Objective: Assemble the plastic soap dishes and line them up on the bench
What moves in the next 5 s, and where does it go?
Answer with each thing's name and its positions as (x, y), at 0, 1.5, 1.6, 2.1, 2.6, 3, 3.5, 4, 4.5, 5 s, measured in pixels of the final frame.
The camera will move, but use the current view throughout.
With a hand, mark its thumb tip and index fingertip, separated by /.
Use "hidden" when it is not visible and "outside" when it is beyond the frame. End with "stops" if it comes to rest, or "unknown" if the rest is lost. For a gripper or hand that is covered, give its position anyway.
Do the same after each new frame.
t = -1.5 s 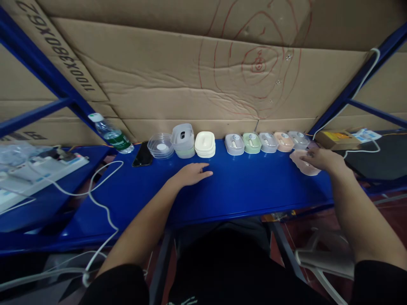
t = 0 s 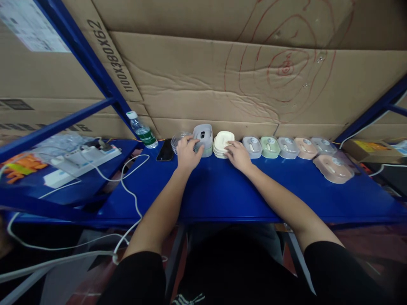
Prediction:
cream soap dish base: (224, 141) (225, 171) (225, 171) (225, 170) (226, 171) (229, 170) stops
grey soap dish body: (203, 136) (203, 137) (203, 136) (201, 133) (198, 129) (213, 124) (238, 149) (231, 159) (231, 169) (230, 169)
left hand: (202, 146)/(199, 142) (201, 146)/(198, 140) (198, 146)/(195, 139) (200, 147)/(200, 144) (200, 146)/(200, 144) (212, 149)/(210, 149) (223, 157)/(224, 149) (222, 160)/(221, 160) (220, 167)/(218, 172) (219, 165)/(217, 170)
right hand: (226, 152)/(224, 149) (230, 176)/(227, 167) (230, 175)/(227, 167) (230, 175)/(227, 167) (230, 176)/(227, 168) (241, 156)/(238, 145) (249, 146)/(249, 146) (240, 159)/(241, 158) (238, 162)/(243, 168) (237, 162)/(242, 167)

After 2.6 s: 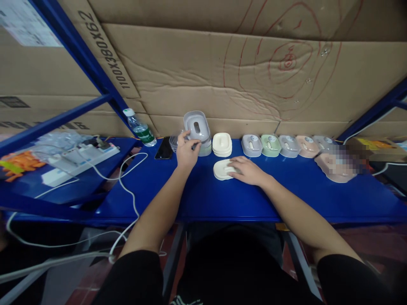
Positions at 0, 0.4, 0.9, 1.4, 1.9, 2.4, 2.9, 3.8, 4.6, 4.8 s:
grey soap dish body: (196, 126) (212, 121) (238, 147) (230, 157) (230, 167) stops
clear plastic lid: (175, 142) (175, 142) (175, 142) (175, 142) (175, 142) (175, 142) (176, 137) (168, 124) (227, 158) (229, 163)
left hand: (199, 143)/(199, 142) (211, 147)/(209, 147) (222, 155)/(223, 147) (221, 159)/(220, 158) (219, 165)/(217, 170) (218, 164)/(216, 169) (199, 143)/(197, 142) (175, 133)/(170, 135) (221, 155)/(220, 155) (223, 159)/(218, 164)
right hand: (229, 174)/(226, 166) (241, 154)/(238, 143) (248, 144)/(249, 144) (239, 157)/(241, 156) (237, 160)/(243, 166) (237, 160)/(242, 165) (237, 161)/(239, 164) (236, 162)/(239, 164) (242, 150)/(243, 164) (238, 154)/(245, 167)

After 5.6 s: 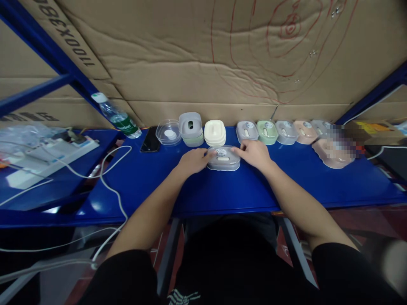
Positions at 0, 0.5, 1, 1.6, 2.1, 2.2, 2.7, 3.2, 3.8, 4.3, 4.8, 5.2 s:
grey soap dish body: (224, 160) (243, 160) (300, 158) (313, 156) stops
clear plastic lid: (224, 155) (242, 156) (300, 154) (313, 153) (317, 154) stops
cream soap dish base: (215, 130) (215, 130) (215, 130) (215, 130) (215, 130) (214, 131) (223, 134) (222, 167) stops
grey soap dish body: (190, 125) (190, 125) (190, 125) (190, 125) (190, 125) (190, 125) (190, 125) (190, 125) (190, 125) (190, 124) (187, 120) (217, 132)
left hand: (216, 152)/(210, 160) (219, 156)/(216, 151) (221, 162)/(218, 153) (222, 163)/(219, 154) (212, 148)/(210, 143) (213, 152)/(212, 146) (216, 155)/(214, 152) (216, 156)/(221, 155) (196, 139)/(194, 131) (195, 140)/(193, 138) (193, 138)/(190, 136) (202, 135)/(200, 140)
right hand: (231, 149)/(239, 153) (241, 166)/(235, 156) (295, 154)/(297, 146) (292, 141)/(298, 134) (221, 154)/(220, 139) (219, 155)/(216, 138) (226, 152)/(221, 149) (221, 163)/(219, 155) (223, 165)/(222, 161) (223, 165)/(222, 160) (223, 165)/(222, 160) (234, 141)/(236, 135)

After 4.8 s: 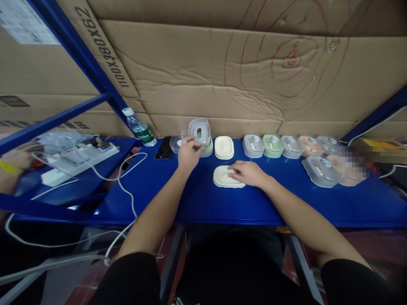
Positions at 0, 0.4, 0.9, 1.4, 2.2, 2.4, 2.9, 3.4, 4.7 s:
grey soap dish body: (199, 132) (226, 143) (231, 154) (232, 166) (229, 173) stops
clear plastic lid: (178, 142) (178, 142) (178, 142) (178, 142) (178, 142) (178, 142) (182, 142) (179, 134) (228, 169)
left hand: (203, 148)/(200, 147) (212, 146)/(210, 151) (213, 152)/(213, 164) (218, 164)/(223, 163) (219, 167)/(219, 162) (203, 149)/(201, 144) (188, 151)/(185, 149) (183, 139)/(179, 142) (222, 162)/(220, 164)
right hand: (230, 175)/(229, 170) (241, 153)/(243, 147) (244, 148)/(251, 160) (243, 163)/(253, 173) (240, 171)/(251, 182) (240, 171)/(251, 181) (239, 169)/(249, 175) (238, 168)/(249, 173) (238, 161)/(248, 173)

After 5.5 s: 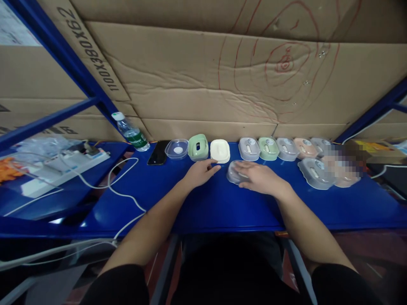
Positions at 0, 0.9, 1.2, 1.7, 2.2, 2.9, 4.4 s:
grey soap dish body: (238, 174) (280, 174) (295, 174) stops
clear plastic lid: (238, 170) (282, 170) (296, 170) stops
cream soap dish base: (219, 150) (219, 150) (219, 150) (224, 152) (223, 159) (218, 185) (227, 180)
green soap dish body: (198, 147) (198, 147) (198, 147) (198, 147) (198, 147) (196, 146) (227, 162)
left hand: (221, 167)/(220, 165) (222, 175)/(222, 170) (221, 172)/(221, 167) (222, 175)/(221, 167) (218, 162)/(218, 155) (211, 163)/(210, 153) (210, 153)/(215, 157)

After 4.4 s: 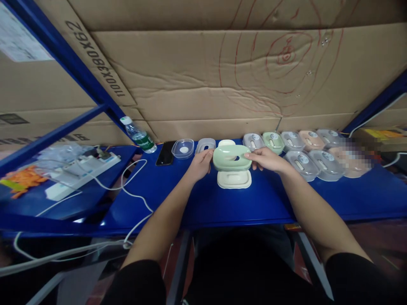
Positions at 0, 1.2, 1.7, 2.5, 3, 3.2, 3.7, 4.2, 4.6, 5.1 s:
green soap dish body: (232, 158) (233, 173) stops
clear plastic lid: (183, 149) (183, 149) (184, 147) (223, 152) (234, 162) (234, 168) stops
left hand: (215, 150)/(220, 154) (223, 166)/(218, 162) (191, 154)/(190, 154) (210, 148)/(213, 150) (222, 160)/(221, 150) (225, 165)/(223, 159) (225, 184)/(225, 162) (226, 184)/(229, 163) (227, 184)/(228, 160) (226, 186)/(226, 160)
right hand: (243, 154)/(251, 165) (239, 170)/(255, 178) (239, 168)/(252, 172) (239, 158)/(241, 145) (241, 152)/(248, 164) (240, 155)/(249, 166) (239, 158)/(249, 169) (240, 159)/(250, 167) (241, 159)/(246, 162) (239, 160)/(239, 158)

